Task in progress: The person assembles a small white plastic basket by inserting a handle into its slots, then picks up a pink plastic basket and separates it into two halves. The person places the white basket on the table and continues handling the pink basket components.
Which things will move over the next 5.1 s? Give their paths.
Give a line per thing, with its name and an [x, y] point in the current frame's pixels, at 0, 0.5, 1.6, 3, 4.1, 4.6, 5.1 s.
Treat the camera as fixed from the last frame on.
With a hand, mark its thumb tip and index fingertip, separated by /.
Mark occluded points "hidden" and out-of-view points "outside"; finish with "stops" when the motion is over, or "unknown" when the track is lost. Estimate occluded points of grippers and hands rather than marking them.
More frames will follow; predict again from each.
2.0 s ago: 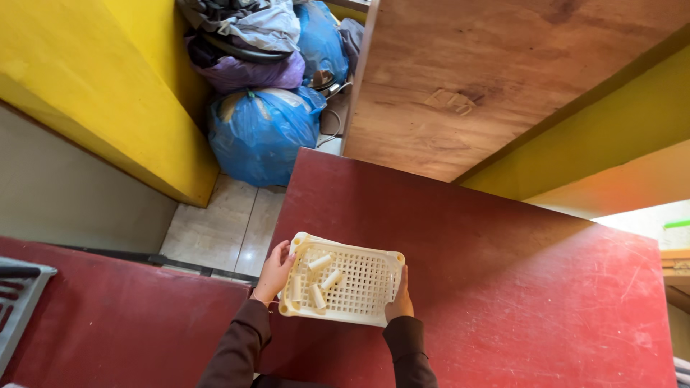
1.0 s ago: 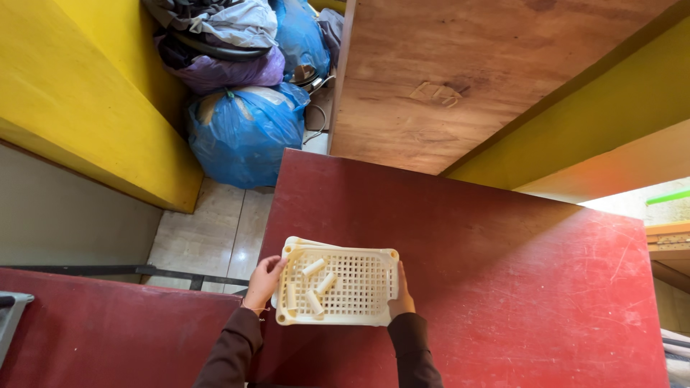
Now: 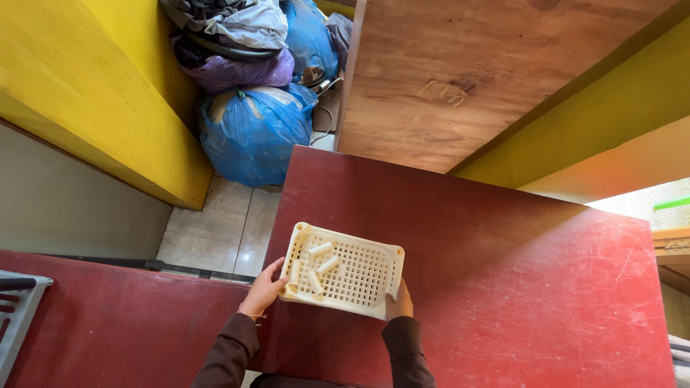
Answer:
white basket tray with short pegs: [343, 272] [344, 274] [346, 255] [335, 318] [331, 338] [331, 338] hidden
white basket tray with long rods: hidden hidden [345, 233] [345, 233] [342, 254] [337, 292] [331, 309]
left hand: [288, 277]/[285, 257] [291, 280]/[291, 273] [288, 268]/[290, 259] [283, 322]/[274, 309] [290, 277]/[286, 259] [280, 317]/[278, 299] [274, 335]/[272, 315]
right hand: [388, 293]/[398, 271] [384, 295]/[388, 281] [394, 284]/[401, 270] [376, 335]/[388, 320] [393, 293]/[399, 281] [388, 324]/[395, 309] [380, 337]/[387, 325]

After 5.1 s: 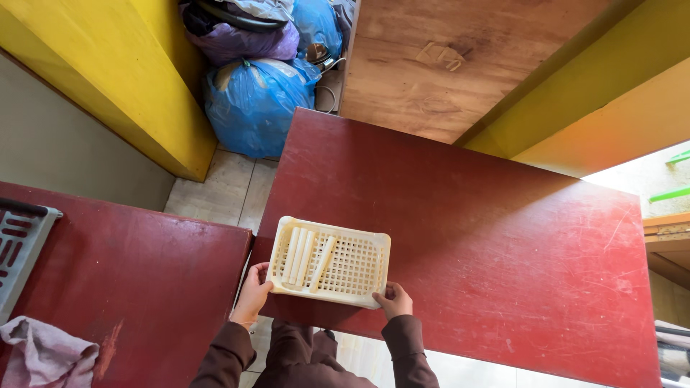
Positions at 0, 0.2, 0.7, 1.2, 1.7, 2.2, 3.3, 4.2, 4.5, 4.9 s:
white basket tray with long rods: [329, 262] [329, 264] [331, 265] [332, 258] [332, 223] [339, 198] [229, 276] stops
left hand: [272, 283]/[271, 265] [273, 282]/[271, 265] [276, 275]/[271, 249] [276, 273]/[275, 248] [283, 245]/[278, 228] [287, 231]/[282, 214] [256, 275]/[248, 251] outside outside outside
right hand: [375, 292]/[382, 283] [373, 295]/[381, 288] [378, 291]/[393, 260] [379, 286]/[393, 255] [374, 262]/[393, 240] [380, 250]/[392, 231] [317, 261]/[327, 238] outside outside outside

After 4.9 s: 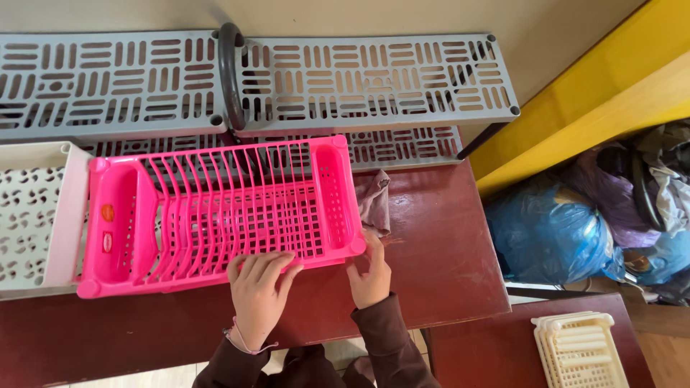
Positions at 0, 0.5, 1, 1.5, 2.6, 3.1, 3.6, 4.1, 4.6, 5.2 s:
pink plastic dish rack: [221, 213] [269, 214] [324, 208] [338, 208] [340, 204] [342, 206] [330, 206] [319, 210] [310, 209] [310, 209]
left hand: [298, 265]/[288, 256] [341, 264]/[333, 254] [380, 274]/[388, 251] [249, 275]/[247, 260] [225, 276]/[237, 267] [228, 275]/[234, 253] [250, 287]/[202, 268] [392, 266]/[387, 239] [394, 260]/[391, 245] [398, 256]/[392, 244]
right hand: [348, 260]/[365, 230] [384, 260]/[403, 231] [427, 252]/[451, 226] [342, 266]/[345, 238] [291, 266]/[282, 257] [291, 271]/[287, 251] [439, 233]/[436, 224] [456, 236]/[440, 230] [453, 249]/[425, 224] [454, 253]/[426, 246]

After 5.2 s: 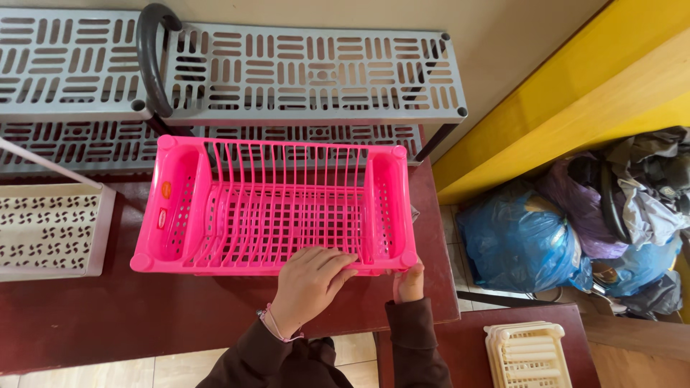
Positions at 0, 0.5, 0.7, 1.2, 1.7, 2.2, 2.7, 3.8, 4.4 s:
pink plastic dish rack: [278, 207] [282, 217] [285, 220] [285, 216] [288, 216] [292, 212] [315, 219] [366, 234] [381, 235]
mauve cloth: [414, 213] [414, 213] [417, 214] [423, 216] [428, 217] [434, 243] [428, 296] [433, 353] [433, 353]
left hand: [354, 271]/[350, 257] [365, 297]/[352, 280] [369, 306]/[355, 287] [357, 283]/[331, 288] [345, 280]/[324, 290] [358, 277]/[337, 282] [373, 297]/[354, 302] [401, 329]/[377, 316] [431, 383]/[427, 344]
right hand: [424, 271]/[398, 259] [442, 245]/[422, 219] [415, 223]/[430, 195] [413, 226]/[422, 195] [391, 225]/[397, 211] [405, 261]/[412, 257] [416, 316]/[423, 310] [482, 269]/[484, 259] [490, 282]/[493, 271]

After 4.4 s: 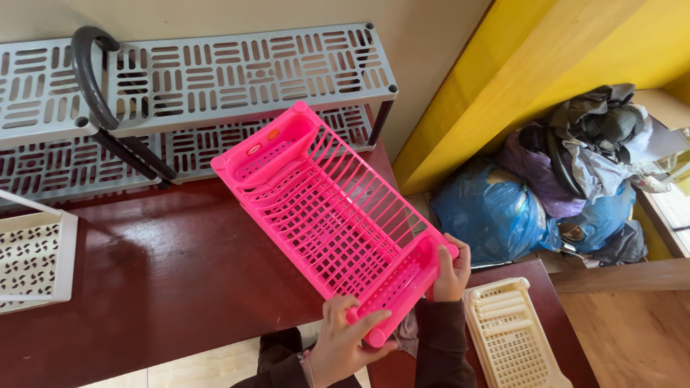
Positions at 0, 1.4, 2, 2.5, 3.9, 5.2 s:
pink plastic dish rack: [334, 220] [357, 216] [325, 219] [277, 194] [266, 190] [240, 191]
left hand: [392, 349]/[383, 312] [323, 344]/[319, 321] [229, 308]/[233, 280] [170, 237]/[147, 219] [126, 258]/[171, 247] [261, 242]/[256, 232]
right hand: [442, 247]/[444, 237] [436, 304]/[435, 293] [336, 353]/[343, 339] [221, 329]/[217, 285] [192, 259]/[186, 239] [387, 233]/[373, 212]

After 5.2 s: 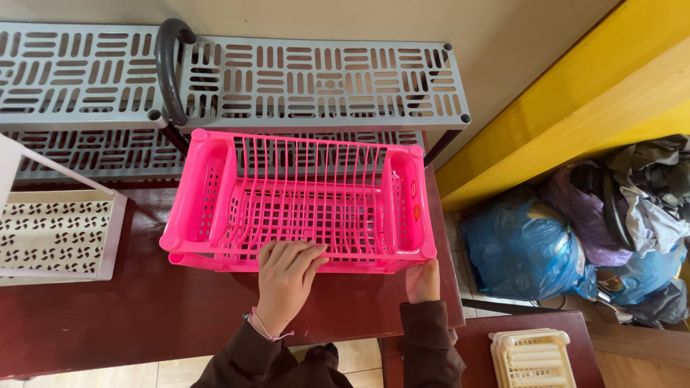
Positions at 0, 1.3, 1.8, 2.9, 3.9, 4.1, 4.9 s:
pink plastic dish rack: [302, 200] [314, 216] [315, 209] [313, 209] [311, 210] [327, 211] [336, 220]
left hand: [324, 257]/[321, 247] [322, 273]/[315, 265] [328, 268]/[322, 259] [327, 269]/[321, 259] [177, 248]/[178, 232] [173, 244]/[199, 249] [220, 180]/[233, 172]
right hand: [436, 262]/[420, 237] [436, 176]/[413, 177] [439, 185]/[415, 184] [441, 181]/[424, 174] [434, 250]/[443, 208] [460, 225]/[454, 199] [461, 238]/[465, 201]

